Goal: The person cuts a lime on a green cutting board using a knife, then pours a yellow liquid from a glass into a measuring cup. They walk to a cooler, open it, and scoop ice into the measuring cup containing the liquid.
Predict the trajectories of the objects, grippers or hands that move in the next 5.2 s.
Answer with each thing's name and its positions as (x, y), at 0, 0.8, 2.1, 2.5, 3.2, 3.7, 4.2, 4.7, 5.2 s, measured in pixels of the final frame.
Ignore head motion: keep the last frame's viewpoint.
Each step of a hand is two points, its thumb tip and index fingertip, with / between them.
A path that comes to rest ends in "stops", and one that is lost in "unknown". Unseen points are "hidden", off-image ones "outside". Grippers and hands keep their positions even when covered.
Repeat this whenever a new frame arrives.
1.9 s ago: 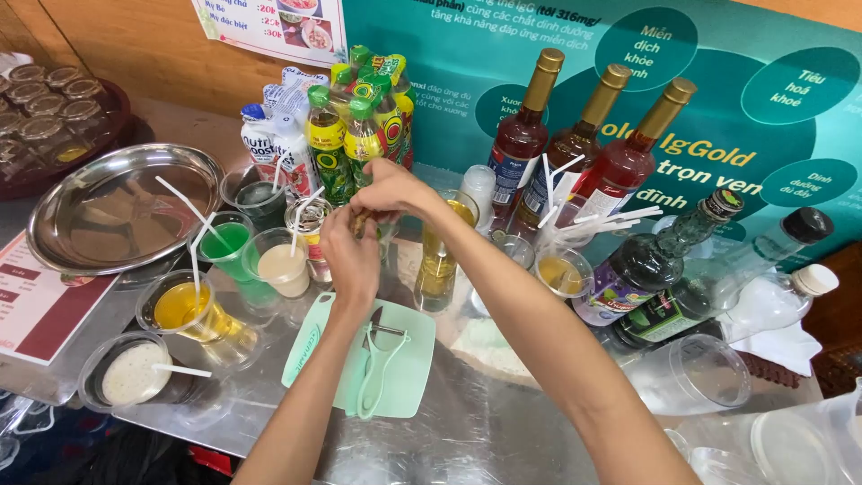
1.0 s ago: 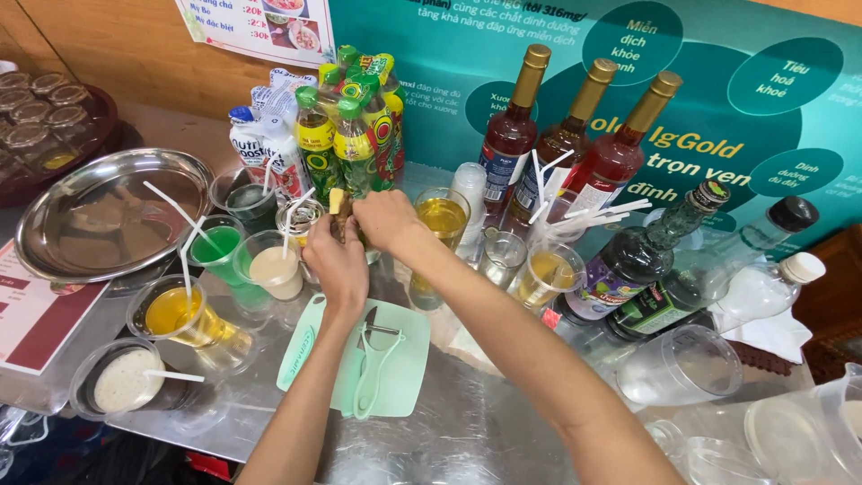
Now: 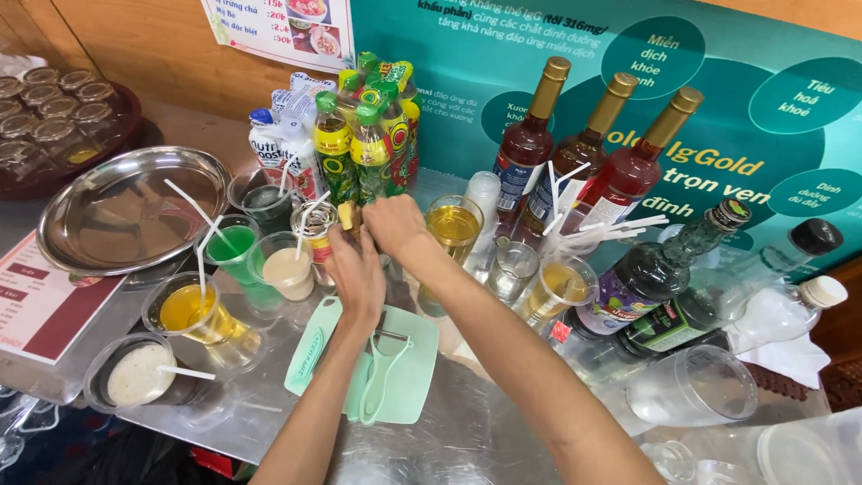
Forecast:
small green lime: hidden hidden (418, 367) (425, 398) (436, 447) (465, 468) (395, 449) (364, 455) (404, 452)
mint green cutting board: (364, 361) (364, 361) (364, 361) (366, 363) (451, 414) (495, 439) stops
mint green peeler: (380, 372) (380, 372) (380, 372) (380, 372) (380, 372) (380, 372) (380, 372) (380, 372) (530, 460)
long metal spoon: hidden hidden (347, 328) (347, 328) (347, 328) (347, 328) (410, 331) (378, 330) (372, 371)
piece of ginger: (349, 221) (346, 217) (373, 226) stops
left hand: (361, 229)/(353, 228) (364, 220)/(356, 220) (423, 382)/(422, 350) (351, 380)/(353, 365) (445, 455)/(447, 432) (472, 471)/(474, 456) (395, 459)/(391, 433) (360, 466)/(358, 443) (405, 465)/(407, 437)
right hand: (374, 220)/(378, 232) (375, 235)/(376, 226) (421, 387)/(415, 368) (401, 423)/(402, 390) (503, 471)/(501, 452) outside/(564, 479) (421, 364)/(430, 368) (384, 414)/(394, 393) (505, 484)/(537, 471)

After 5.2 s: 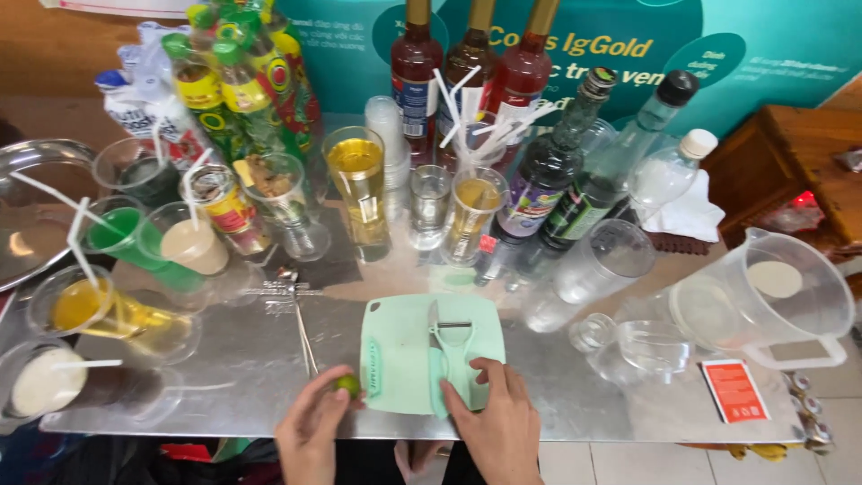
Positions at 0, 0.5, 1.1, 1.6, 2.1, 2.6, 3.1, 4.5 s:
small green lime: (347, 385) (404, 357) (399, 359) (387, 360) (423, 363) (423, 358) (431, 358) (430, 355)
green-handled knife: (435, 356) (435, 356) (436, 341) (444, 341) (485, 359) (475, 371) (487, 376) (474, 374)
mint green peeler: (457, 358) (493, 340) stops
left hand: (347, 395)/(345, 370) (410, 366)/(408, 343) (410, 373)/(404, 350) (396, 374)/(388, 349) (430, 374)/(426, 360) (426, 369)/(426, 348) (435, 369)/(436, 351) (427, 360)/(427, 352)
right hand: (447, 388)/(475, 369) (487, 368)/(502, 359) (428, 373)/(446, 368) (453, 381)/(459, 374) (485, 405)/(484, 402) (460, 406)/(465, 382) (461, 411)/(465, 396) (447, 430)/(448, 404)

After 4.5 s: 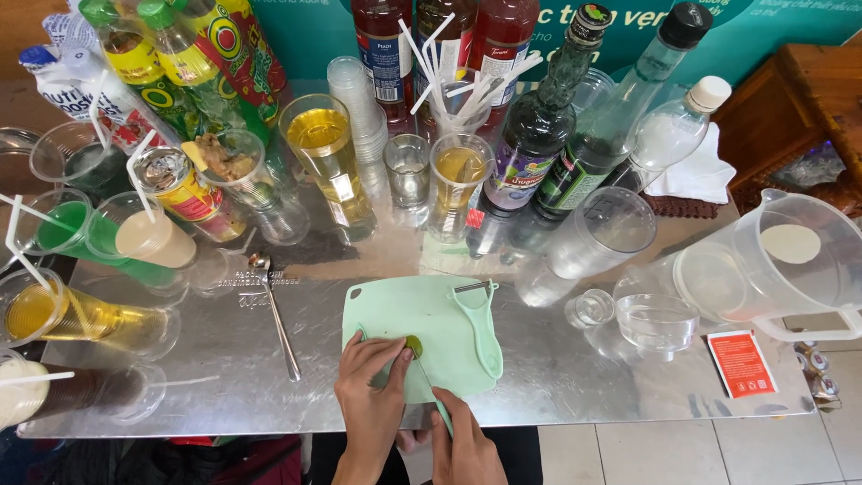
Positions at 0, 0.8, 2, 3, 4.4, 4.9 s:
green-handled knife: (435, 395) (428, 378) (422, 355) (428, 370) (430, 375) (438, 388)
right hand: (435, 420)/(436, 392) (442, 428)/(434, 388) (433, 400)/(426, 367) (438, 414)/(430, 381) (446, 433)/(436, 384) (454, 428)/(445, 397)

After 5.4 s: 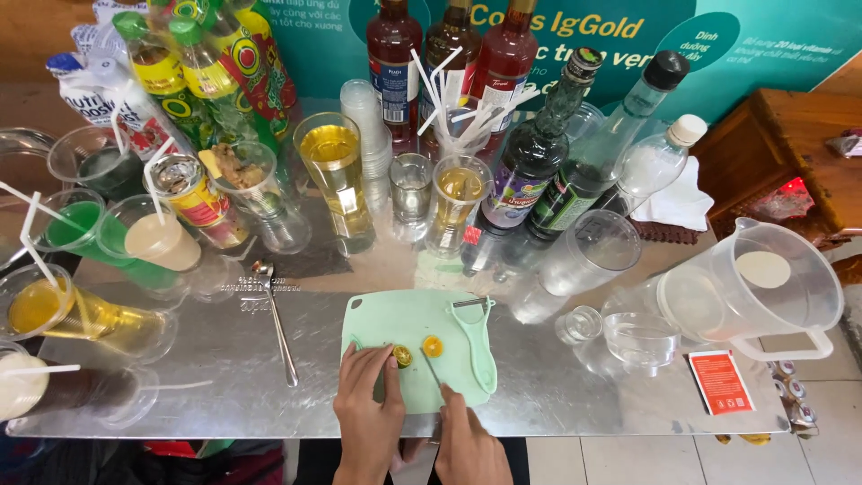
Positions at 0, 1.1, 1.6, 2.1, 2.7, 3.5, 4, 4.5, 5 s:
small green lime: (401, 356) (410, 372) (407, 364) (409, 362) (411, 363) (409, 360) stops
green-handled knife: (439, 383) (443, 411) (438, 410) (437, 409) (434, 407) stops
left hand: (390, 360)/(394, 349) (411, 383)/(412, 347) (413, 378)/(405, 356) (411, 373)/(405, 357) (406, 373)/(412, 351) (410, 367)/(405, 356) stops
right hand: (444, 417)/(443, 390) (443, 428)/(448, 400) (436, 425)/(437, 401) stops

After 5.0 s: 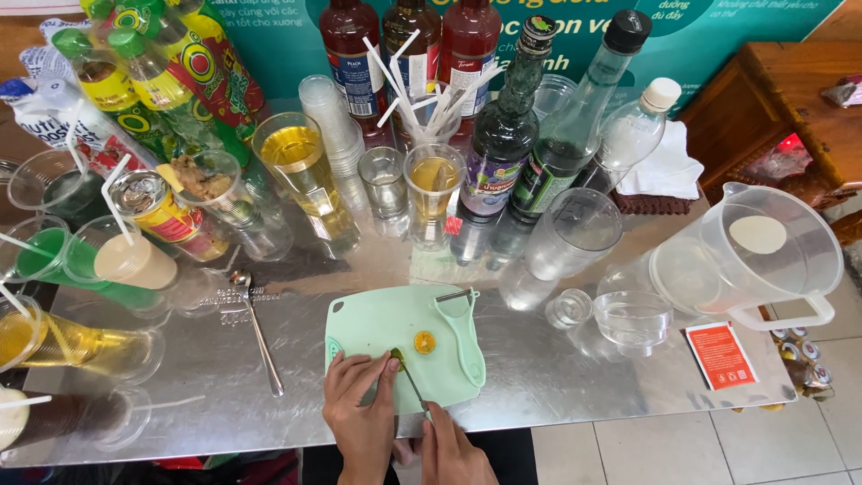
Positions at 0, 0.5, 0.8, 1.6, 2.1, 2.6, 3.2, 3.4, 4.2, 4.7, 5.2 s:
green-handled knife: (422, 401) (418, 397) (415, 392) (406, 374) (411, 378) (414, 390) (412, 381) (411, 380) (413, 385) (417, 396) (412, 388)
right hand: (426, 427)/(430, 404) (422, 421)/(425, 402) (416, 415)/(421, 394) (409, 403)/(412, 385) (413, 408)/(416, 389) (415, 413)/(420, 398) (410, 408)/(416, 395) (411, 408)/(417, 395) (411, 410)/(417, 403) (416, 418)/(423, 414) (417, 414)/(423, 400)

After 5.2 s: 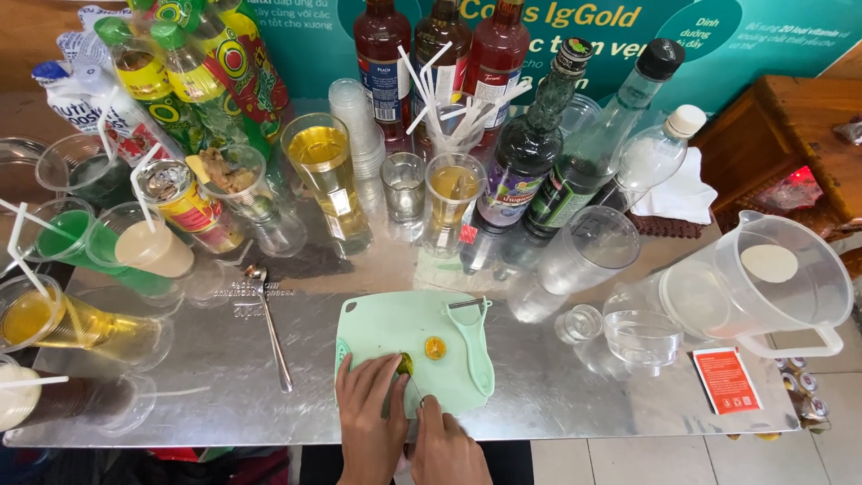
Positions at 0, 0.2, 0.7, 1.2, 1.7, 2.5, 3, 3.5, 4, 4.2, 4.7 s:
green-handled knife: (416, 392) (417, 398) (423, 407) (411, 383) (407, 377) (417, 404) (421, 413) (439, 401) (437, 400) (427, 396) (447, 399)
thin lime slice: hidden hidden hidden hidden hidden hidden (414, 369) (422, 359) (420, 360) (418, 361) (431, 378)
right hand: (421, 418)/(426, 405) (417, 422)/(424, 401) (426, 434)/(435, 411) (416, 420)/(420, 390) (414, 409)/(420, 390) (423, 428)/(435, 422) (427, 439)/(441, 445) (441, 432)/(451, 426) (440, 429)/(448, 430) (433, 427)/(443, 428) (451, 429)/(459, 418)

